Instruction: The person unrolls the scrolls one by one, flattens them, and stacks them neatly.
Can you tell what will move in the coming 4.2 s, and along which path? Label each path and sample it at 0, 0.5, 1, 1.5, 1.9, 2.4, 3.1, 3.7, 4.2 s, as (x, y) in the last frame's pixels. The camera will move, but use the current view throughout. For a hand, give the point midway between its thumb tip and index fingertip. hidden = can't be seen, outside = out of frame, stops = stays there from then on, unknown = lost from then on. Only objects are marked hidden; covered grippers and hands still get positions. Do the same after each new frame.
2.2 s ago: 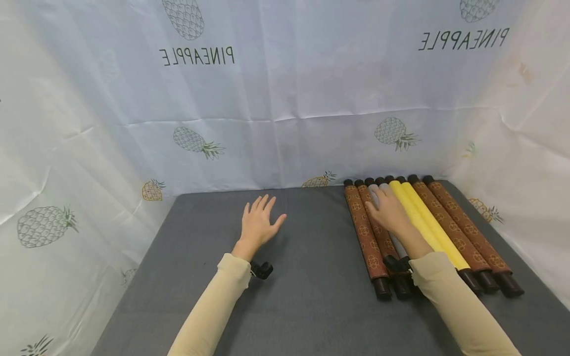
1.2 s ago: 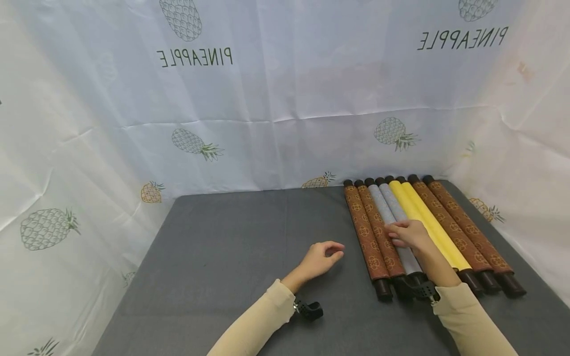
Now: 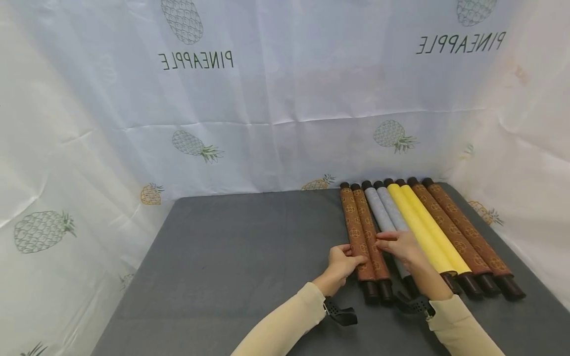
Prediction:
brown patterned scroll: (363, 233) (361, 234) (352, 234) (338, 235) (327, 235) (326, 237) stops
left hand: (362, 254) (358, 255) (348, 257) (335, 258) (325, 258) (321, 257) (322, 249) (322, 253) (317, 252)
right hand: (379, 243) (375, 244) (367, 248) (354, 249) (344, 249) stops

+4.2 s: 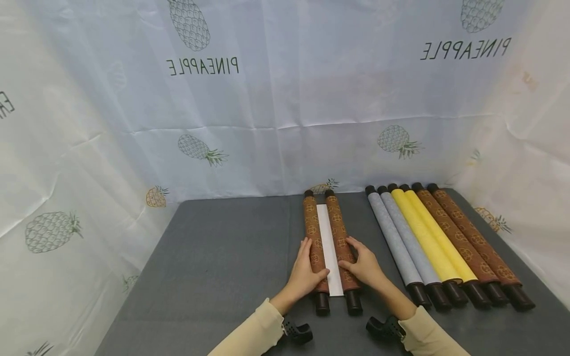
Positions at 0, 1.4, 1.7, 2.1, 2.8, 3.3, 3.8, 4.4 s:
left hand: (320, 256) (311, 258) (308, 259) (305, 258) (301, 257) (299, 257) (296, 257) (294, 256)
right hand: (345, 254) (350, 256) (352, 254) (354, 254) (359, 254) (360, 250) (361, 254) (367, 253)

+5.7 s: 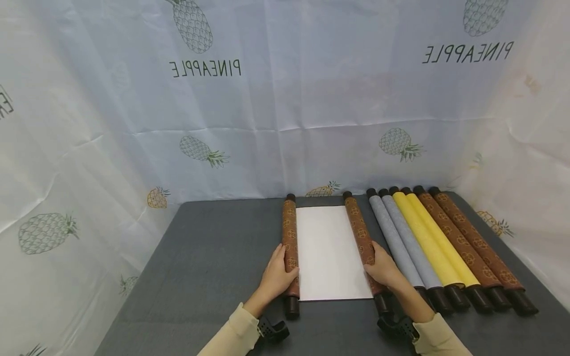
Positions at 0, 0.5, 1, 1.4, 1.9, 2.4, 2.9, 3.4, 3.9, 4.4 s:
brown patterned scroll: (327, 248) (326, 249) (325, 248) (324, 248) (324, 248) (324, 249) (322, 249) (321, 248) (320, 249) (315, 248)
left hand: (290, 259) (286, 256) (285, 256) (287, 260) (281, 258) (277, 256) (275, 256) (272, 255) (265, 254) (258, 253)

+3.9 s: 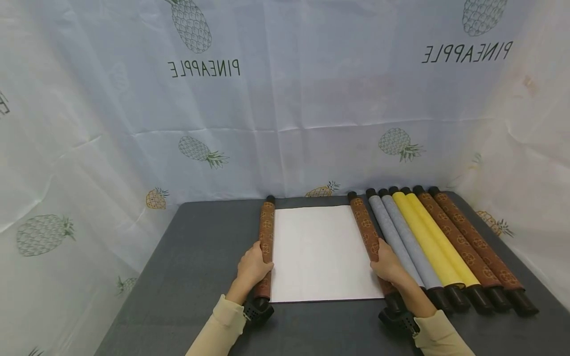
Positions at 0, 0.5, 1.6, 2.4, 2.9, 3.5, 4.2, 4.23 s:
brown patterned scroll: (320, 249) (314, 248) (310, 248) (309, 247) (308, 248) (302, 247) stops
left hand: (265, 255) (257, 254) (248, 251) (240, 252) (236, 252) (230, 255) stops

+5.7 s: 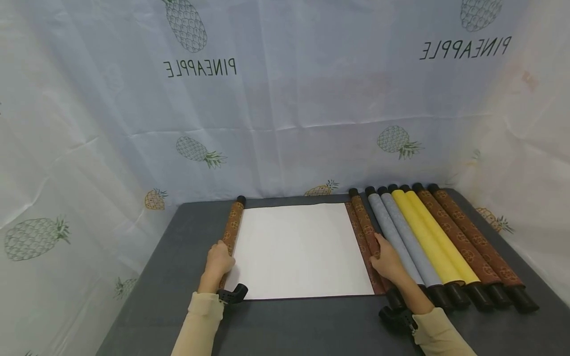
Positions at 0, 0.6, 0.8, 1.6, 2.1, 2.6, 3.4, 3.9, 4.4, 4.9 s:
brown patterned scroll: (298, 247) (296, 247) (296, 247) (293, 248) (290, 248) (288, 248) stops
left hand: (222, 256) (218, 250) (217, 250) (210, 249) (207, 246) (202, 245) (194, 249) (196, 249) (206, 242) (262, 245)
right hand: (378, 248) (380, 248) (380, 248) (380, 247) (379, 248) (380, 248) (381, 248) (380, 248) (381, 249) (395, 244)

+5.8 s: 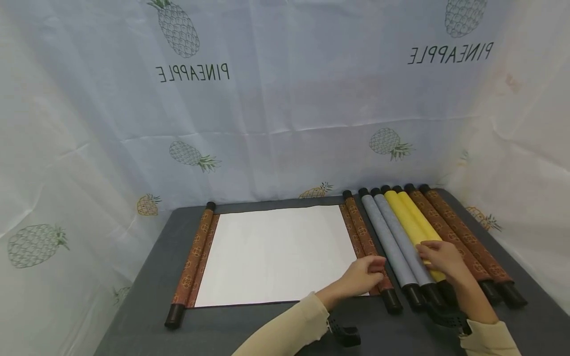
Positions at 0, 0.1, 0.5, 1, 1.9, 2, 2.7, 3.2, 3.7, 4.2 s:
gray-blue scroll: (396, 238) (396, 238) (396, 238) (394, 236) (390, 231) (388, 227) (369, 211) (340, 202) (320, 198) (316, 197)
left hand: (388, 271) (395, 269) (403, 265) (407, 270) (401, 262) (399, 261) (371, 250) (336, 241) (315, 235) (308, 232)
right hand: (425, 246) (423, 247) (418, 249) (419, 248) (412, 251) (411, 250) (384, 239) (354, 228) (330, 227) (326, 224)

